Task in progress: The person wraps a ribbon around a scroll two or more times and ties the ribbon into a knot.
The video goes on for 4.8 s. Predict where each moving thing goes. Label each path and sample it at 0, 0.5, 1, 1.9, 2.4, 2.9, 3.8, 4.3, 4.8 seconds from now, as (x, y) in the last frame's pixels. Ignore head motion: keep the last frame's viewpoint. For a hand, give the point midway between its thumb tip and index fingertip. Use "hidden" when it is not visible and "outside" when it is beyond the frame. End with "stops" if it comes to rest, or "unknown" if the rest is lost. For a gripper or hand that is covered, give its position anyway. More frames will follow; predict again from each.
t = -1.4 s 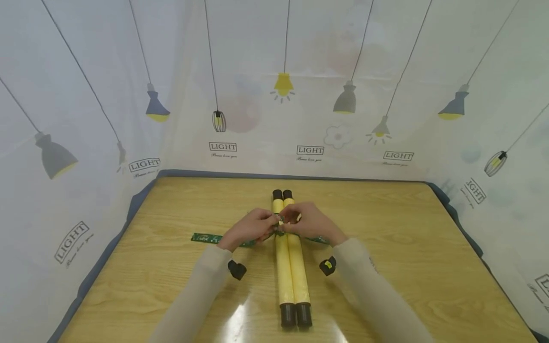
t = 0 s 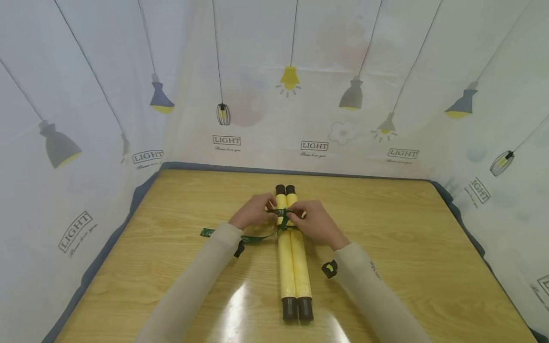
left hand: (277, 209) (276, 207) (257, 208) (301, 251) (292, 237) (288, 211) (282, 215) (276, 213) (270, 213)
right hand: (287, 214) (290, 212) (291, 212) (290, 210) (290, 210) (286, 209) (300, 235) (320, 237) (343, 242)

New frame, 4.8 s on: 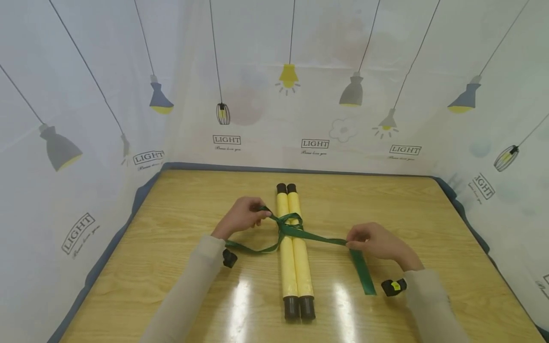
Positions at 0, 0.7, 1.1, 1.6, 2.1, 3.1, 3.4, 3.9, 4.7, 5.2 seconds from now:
left hand: (270, 213) (273, 215) (282, 222) (291, 231) (290, 223) (290, 218) (289, 218) (281, 217) (270, 215) (266, 218)
right hand: (344, 241) (338, 229) (312, 214) (292, 216) (294, 215) (295, 215) (295, 217) (298, 218) (313, 215) (323, 219)

